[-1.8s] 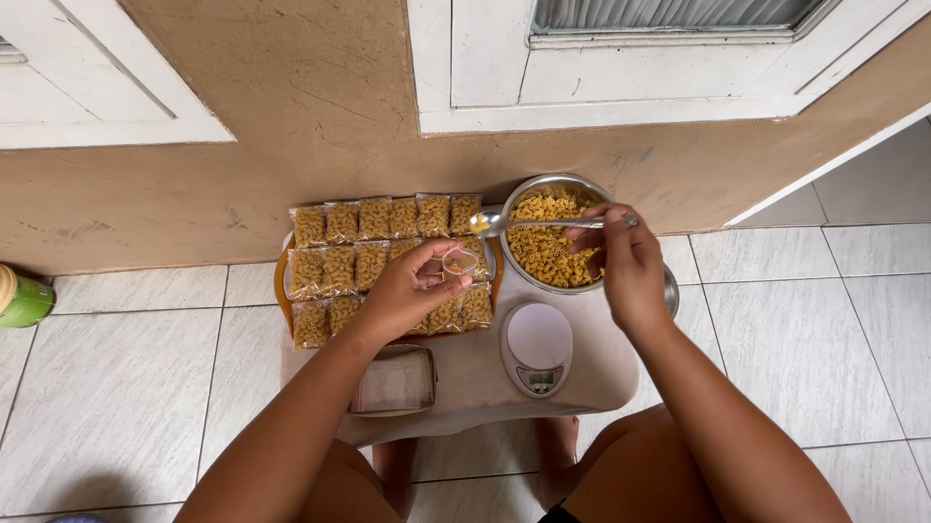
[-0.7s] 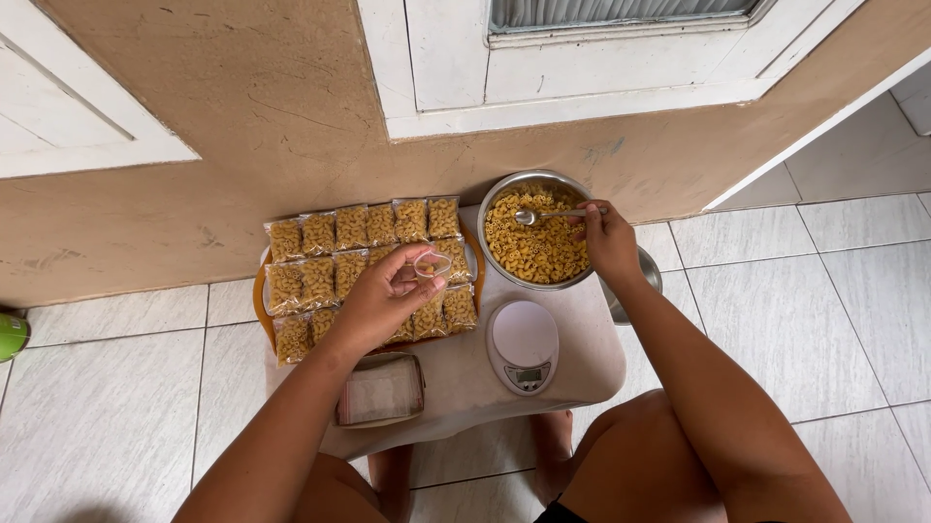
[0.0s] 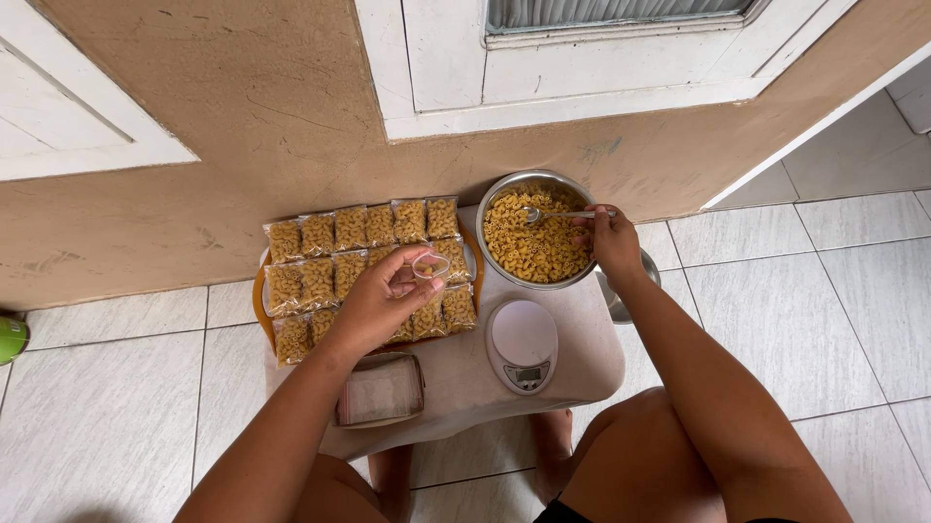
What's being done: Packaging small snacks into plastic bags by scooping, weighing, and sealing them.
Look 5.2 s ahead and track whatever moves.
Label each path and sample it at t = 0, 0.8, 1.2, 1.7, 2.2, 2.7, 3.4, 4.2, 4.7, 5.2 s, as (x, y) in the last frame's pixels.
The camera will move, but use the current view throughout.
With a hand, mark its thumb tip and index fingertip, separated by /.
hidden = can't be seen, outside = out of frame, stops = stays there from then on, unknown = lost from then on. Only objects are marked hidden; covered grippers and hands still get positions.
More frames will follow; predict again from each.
long-handled metal spoon: (566, 215) (543, 205) (527, 217) (553, 219) (538, 243) stops
small clear zip bag of macaroni snacks: (426, 275) (434, 274) (430, 272) (421, 276) (429, 297) (480, 295) (476, 295) (486, 308) (508, 319) (514, 325)
left hand: (439, 288)/(433, 253) (442, 291)/(437, 254) (440, 289)/(435, 252) (438, 286)/(430, 262) (455, 284)/(425, 307) (495, 317)/(480, 278) (483, 319)/(480, 286) (479, 340)/(480, 293) (449, 355)/(455, 310) (438, 352)/(443, 311)
right hand: (604, 209)/(586, 212) (601, 198)/(576, 199) (580, 216)/(552, 213) (570, 240)/(560, 227) (535, 293)/(528, 260) (490, 315)/(487, 294) (493, 304)/(489, 276) (497, 295)/(495, 287) (511, 303)/(508, 298) (521, 307)/(513, 298)

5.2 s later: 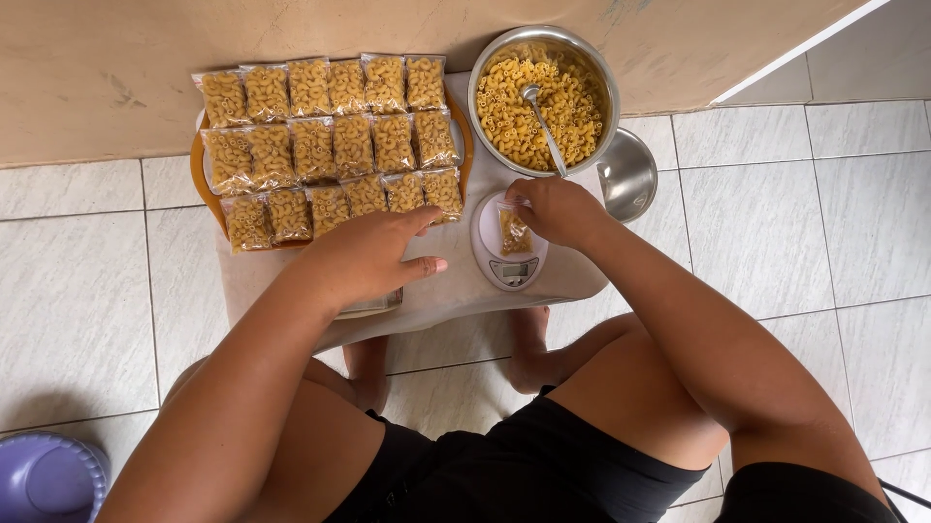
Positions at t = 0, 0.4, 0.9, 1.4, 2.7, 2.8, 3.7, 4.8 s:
small clear zip bag of macaroni snacks: (514, 230) (514, 225) (514, 225) (513, 227) (469, 210) (472, 210) (482, 218) (387, 157)
left hand: (432, 259)/(437, 210) (427, 256)/(432, 205) (426, 258)/(431, 207) (435, 261)/(437, 210) (496, 231)/(471, 154) (495, 231)/(472, 157) (503, 237)/(481, 158) (402, 152)/(406, 111)
right hand: (522, 209)/(513, 199) (526, 193)/(515, 181) (524, 187)/(515, 176) (529, 202)/(507, 191) (492, 207)/(478, 156) (494, 207)/(479, 157) (513, 211)/(506, 219) (573, 187)/(586, 137)

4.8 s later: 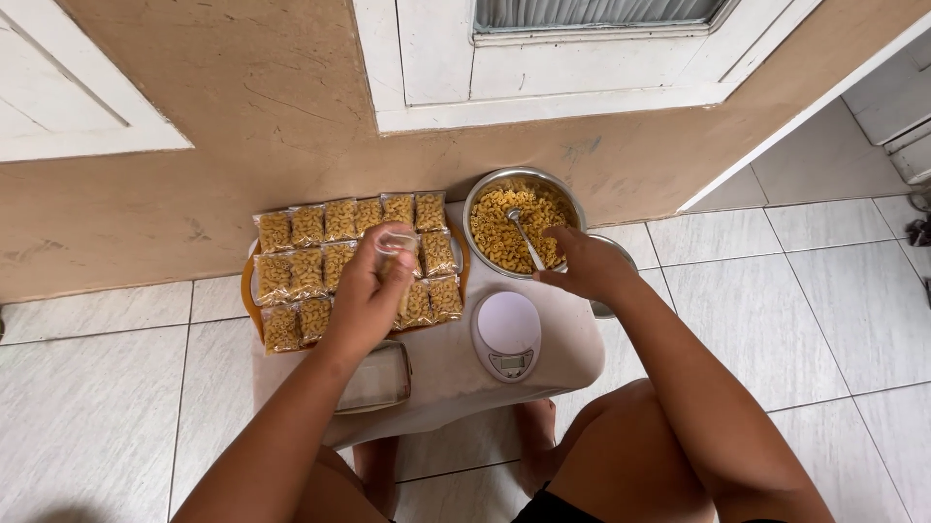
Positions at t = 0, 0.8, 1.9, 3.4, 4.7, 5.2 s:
long-handled metal spoon: (528, 243) (541, 214) (497, 251) (554, 189) (489, 246) (512, 228)
small clear zip bag of macaroni snacks: (396, 256) (403, 260) (434, 279) (429, 270) (433, 283) (431, 278)
left hand: (406, 252)/(409, 226) (422, 260)/(414, 229) (453, 295)/(439, 257) (456, 286)/(439, 237) (453, 299)/(442, 251) (456, 293)/(441, 245)
right hand: (543, 276)/(551, 239) (556, 222)/(551, 218) (529, 238)/(508, 245) (599, 193)/(580, 190) (541, 227)/(518, 242) (574, 207)/(551, 218)

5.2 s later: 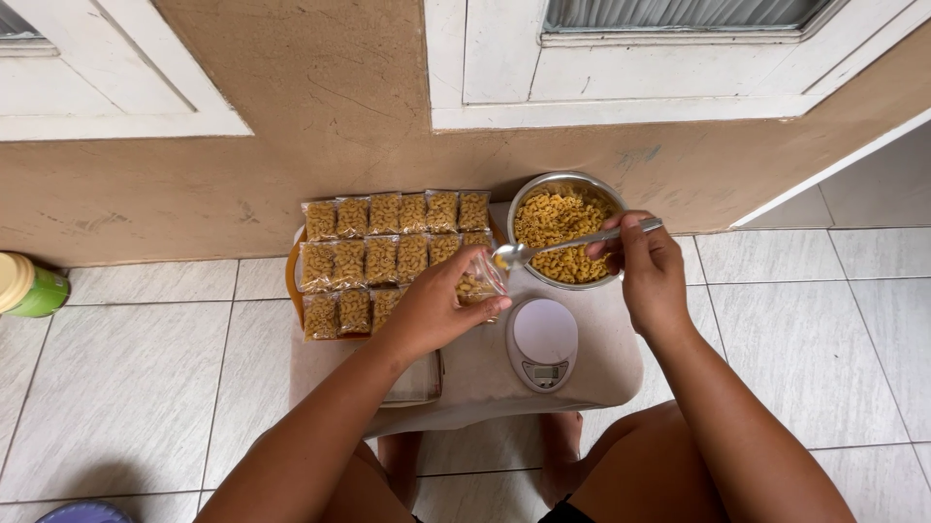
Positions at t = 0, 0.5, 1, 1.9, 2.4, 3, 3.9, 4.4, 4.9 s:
long-handled metal spoon: (577, 241) (610, 224) (571, 245) stops
small clear zip bag of macaroni snacks: (479, 282) (465, 280) (499, 288) (529, 296) (537, 288) (543, 308) (543, 311) (543, 329) (544, 325)
left hand: (503, 299)/(490, 248) (462, 259)/(477, 246) (486, 271)/(500, 265) (529, 325)/(532, 299) (529, 321)/(533, 301) (537, 336)/(539, 299) (504, 330)/(501, 282) (472, 345)/(473, 303) (468, 341)/(469, 300)
right hand: (635, 217)/(608, 227) (618, 229)/(608, 213) (558, 289)/(561, 254) (542, 291)/(541, 265) (543, 303)/(548, 242) (549, 301)/(548, 252) (546, 293)/(543, 288) (544, 312)/(537, 304) (548, 288)/(541, 278)

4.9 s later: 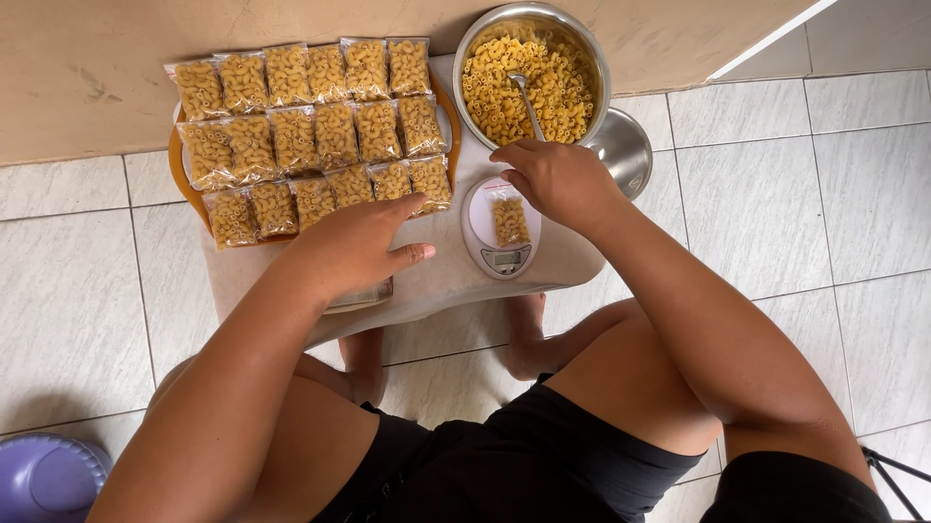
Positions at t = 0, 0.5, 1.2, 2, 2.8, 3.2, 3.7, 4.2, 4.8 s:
small clear zip bag of macaroni snacks: (509, 218) (509, 218) (517, 221) (458, 201) (477, 219) (474, 225) (473, 227) (472, 212) (470, 224)
left hand: (418, 247)/(416, 196) (418, 250)/(414, 198) (416, 249)/(408, 198) (444, 228)/(446, 200) (449, 200)/(473, 193) (451, 206)/(471, 189) (456, 210)/(472, 198) (448, 207)/(461, 199) (453, 211)/(470, 208)
right hand: (512, 173)/(503, 162) (509, 179)/(500, 170) (529, 188)/(514, 183) (478, 192)/(472, 146) (505, 195)/(497, 199) (494, 203)/(484, 207) (487, 208)/(477, 212) (495, 200)/(488, 200) (487, 207)/(483, 207)

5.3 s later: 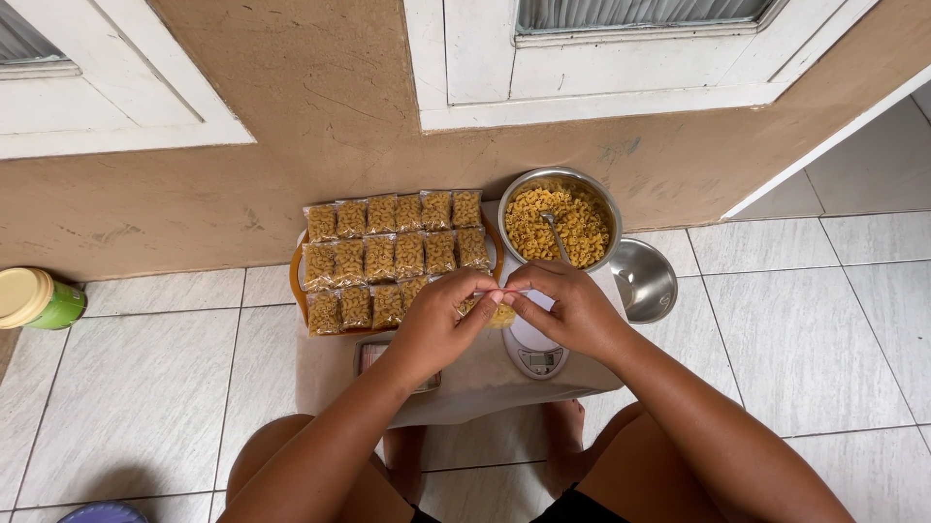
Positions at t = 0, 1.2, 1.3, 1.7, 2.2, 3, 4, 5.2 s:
small clear zip bag of macaroni snacks: (498, 309) (525, 282) (524, 280) (501, 278) (485, 281) (485, 287) (484, 292) (476, 290)
right hand: (513, 297)/(507, 296) (549, 268)/(541, 261) (546, 266)/(539, 260) (521, 264)/(510, 258) (506, 287)/(502, 242) (503, 290)/(496, 243) (512, 266)/(495, 263) (494, 281)/(484, 260)

